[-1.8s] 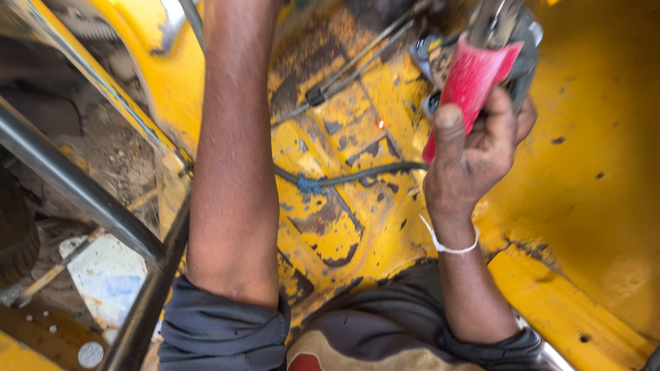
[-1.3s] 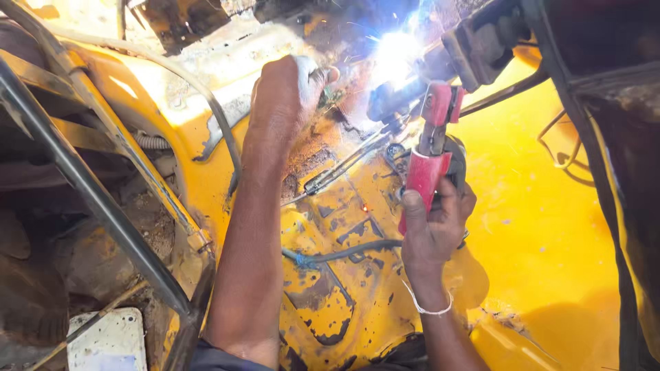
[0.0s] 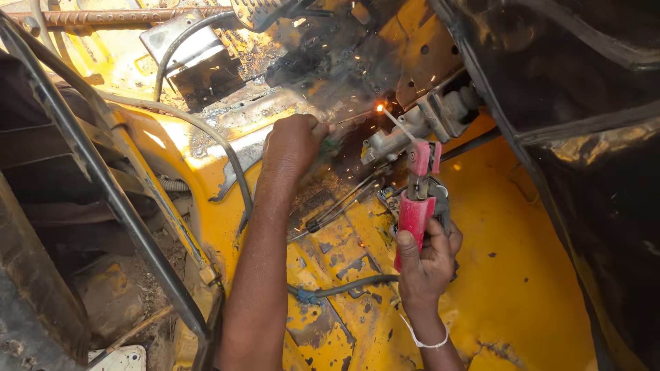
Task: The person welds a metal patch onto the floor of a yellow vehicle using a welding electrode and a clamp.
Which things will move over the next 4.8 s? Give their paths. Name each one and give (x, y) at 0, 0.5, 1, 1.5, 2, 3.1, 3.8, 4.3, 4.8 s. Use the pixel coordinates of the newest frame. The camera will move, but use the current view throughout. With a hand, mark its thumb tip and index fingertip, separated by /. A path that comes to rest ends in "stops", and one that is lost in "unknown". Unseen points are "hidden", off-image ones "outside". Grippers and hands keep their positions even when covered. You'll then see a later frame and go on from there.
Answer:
red welding electrode holder: (417, 208) (409, 202) (408, 202) (421, 212) (380, 211) (379, 212) (381, 207) (382, 213) (387, 204)
thin bent metal filler rod: (348, 118) (341, 124) (344, 122) (322, 110) (318, 166) (324, 166) (330, 170) (337, 173) (338, 176)
left hand: (331, 127)/(316, 137) (335, 128)/(314, 140) (333, 130)/(315, 138) (309, 136)/(303, 149) (322, 195)/(314, 190) (325, 203)/(318, 197) (333, 203)/(324, 201) (339, 209)/(332, 203) (341, 211)/(333, 205)
right hand: (402, 233)/(420, 218) (396, 228)/(413, 212) (396, 228)/(414, 212) (397, 243)/(421, 219) (374, 237)/(402, 215) (375, 236)/(401, 217) (375, 232)/(402, 212) (376, 237)/(402, 215) (378, 229)/(409, 208)

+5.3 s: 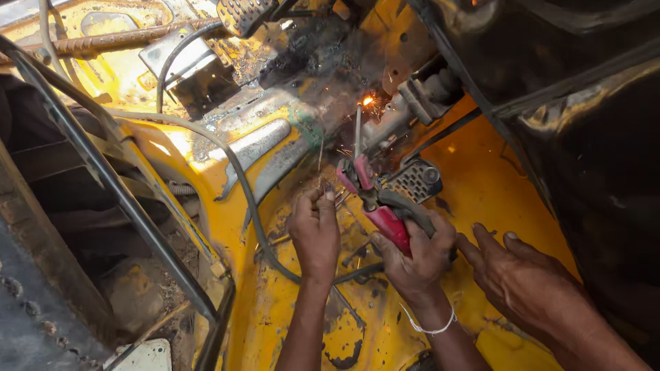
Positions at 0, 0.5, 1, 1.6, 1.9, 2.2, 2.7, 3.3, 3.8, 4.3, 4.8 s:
red welding electrode holder: (381, 216) (399, 272) (371, 295) (356, 254) (363, 238) (370, 233) (356, 227) (399, 203) (390, 194) (385, 187) (383, 190)
thin bent metal filler rod: (321, 161) (318, 212) (278, 232) (307, 223) (309, 211) (349, 238) (323, 224) (292, 207) (292, 214) (300, 222) (307, 224)
left hand: (328, 195)/(322, 192) (306, 224)/(308, 228) (296, 241)/(294, 249) (330, 242)/(329, 245) (325, 224)/(331, 226) (330, 215)/(336, 217) (309, 229)/(312, 222) (314, 225)/(313, 228) (322, 238)/(318, 241) (324, 241)/(323, 239) (329, 245)/(328, 242)
right hand: (376, 232)/(401, 212) (386, 303)/(405, 268) (359, 326)/(393, 292) (356, 287)/(381, 250) (367, 277)/(392, 245) (370, 275)/(412, 222) (367, 255)/(393, 214) (386, 218)/(417, 189) (390, 220)/(419, 185) (389, 213)/(427, 177) (388, 218)/(424, 180)

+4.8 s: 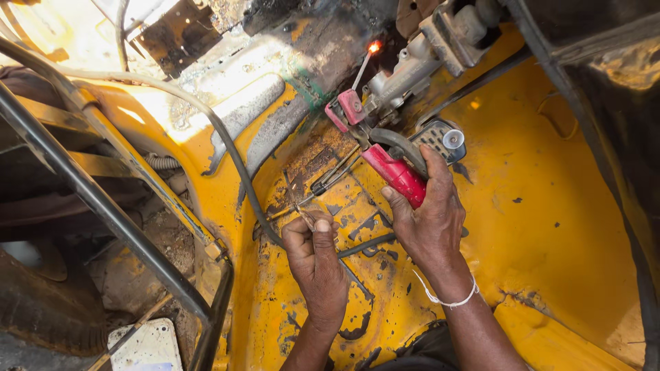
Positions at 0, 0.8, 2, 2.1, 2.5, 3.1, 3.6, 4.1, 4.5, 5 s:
red welding electrode holder: (381, 161) (375, 161) (375, 152) (374, 151) (376, 155) (377, 152) (384, 151) (389, 144) (385, 150) (389, 134)
thin bent metal filler rod: (296, 202) (307, 211) (314, 205) (313, 205) (312, 203) stops
left hand: (321, 225)/(320, 221) (330, 229)/(327, 223) stops
right hand: (387, 192)/(428, 149) (383, 191)/(420, 153) (378, 182)/(417, 139) (380, 183)/(417, 140) (381, 186)/(420, 144) (382, 183)/(420, 142) (385, 184)/(428, 143) (389, 177)/(432, 133) (387, 183)/(434, 144) (387, 171)/(435, 128)

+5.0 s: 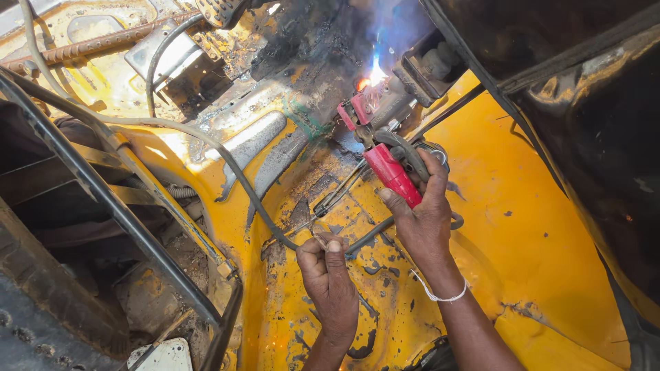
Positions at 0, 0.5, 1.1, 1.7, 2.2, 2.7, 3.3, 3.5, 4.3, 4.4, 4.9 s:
red welding electrode holder: (382, 161) (381, 169) (382, 165) (390, 187) (382, 163) (381, 166) (379, 160) (381, 157) (438, 277) (456, 298) (493, 287)
thin bent metal filler rod: (310, 226) (311, 223) (312, 227) (306, 227) (312, 233) (313, 231) (315, 230) (316, 229) (303, 247) (305, 248) (308, 251)
left hand: (333, 247)/(332, 241) (333, 245)/(332, 240) (334, 245)/(333, 243) (331, 246)/(325, 246) (333, 250)/(329, 246) (334, 250)/(331, 246) (335, 249)/(333, 245) (337, 249)/(335, 244) (326, 262)/(321, 261) (327, 262)/(324, 265) (331, 270)/(326, 271)
right hand: (383, 194)/(422, 153) (385, 201)/(422, 160) (384, 193)/(422, 152) (384, 201)/(420, 173) (383, 189)/(422, 153) (384, 196)/(422, 157) (382, 193)/(419, 150) (383, 191)/(422, 148) (417, 305)/(478, 269) (427, 319)/(487, 286) (472, 320)/(482, 292)

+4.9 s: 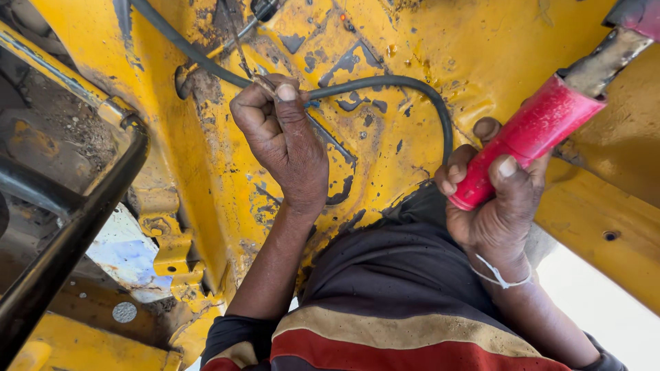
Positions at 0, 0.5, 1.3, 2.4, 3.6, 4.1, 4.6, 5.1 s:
red welding electrode holder: (552, 115) (492, 33) (449, 95) (492, 32) outside outside outside outside
thin bent metal filler rod: (242, 60) (256, 56) (257, 67) (256, 60) (340, 24) (351, 15) (361, 5) (362, 2)
left hand: (286, 93)/(279, 94) (291, 93)/(287, 93) (293, 95)/(287, 94) (299, 95)/(292, 94) (327, 48)/(317, 44) (330, 45)/(316, 43) (333, 44)/(318, 39) (332, 42)/(317, 36)
right hand: (504, 167)/(522, 120) (444, 70)/(536, 25) (425, 123)/(497, 79) (459, 68)/(545, 17) outside outside outside outside

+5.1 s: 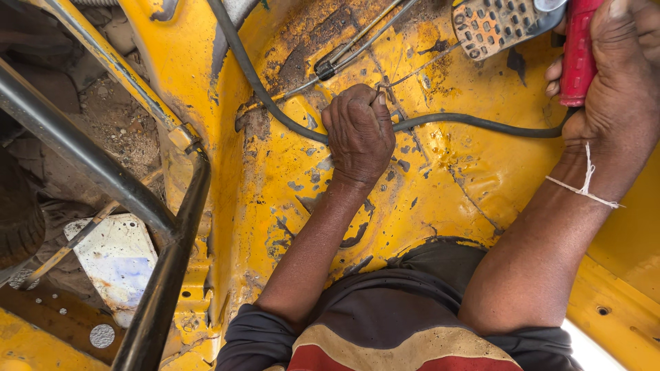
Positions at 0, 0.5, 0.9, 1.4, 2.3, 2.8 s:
red welding electrode holder: (581, 46) (585, 34) outside outside outside outside
right hand: (612, 21)/(580, 30) (616, 9)/(591, 22) outside (614, 16)/(592, 17) (613, 24)/(593, 21) (612, 7)/(588, 10)

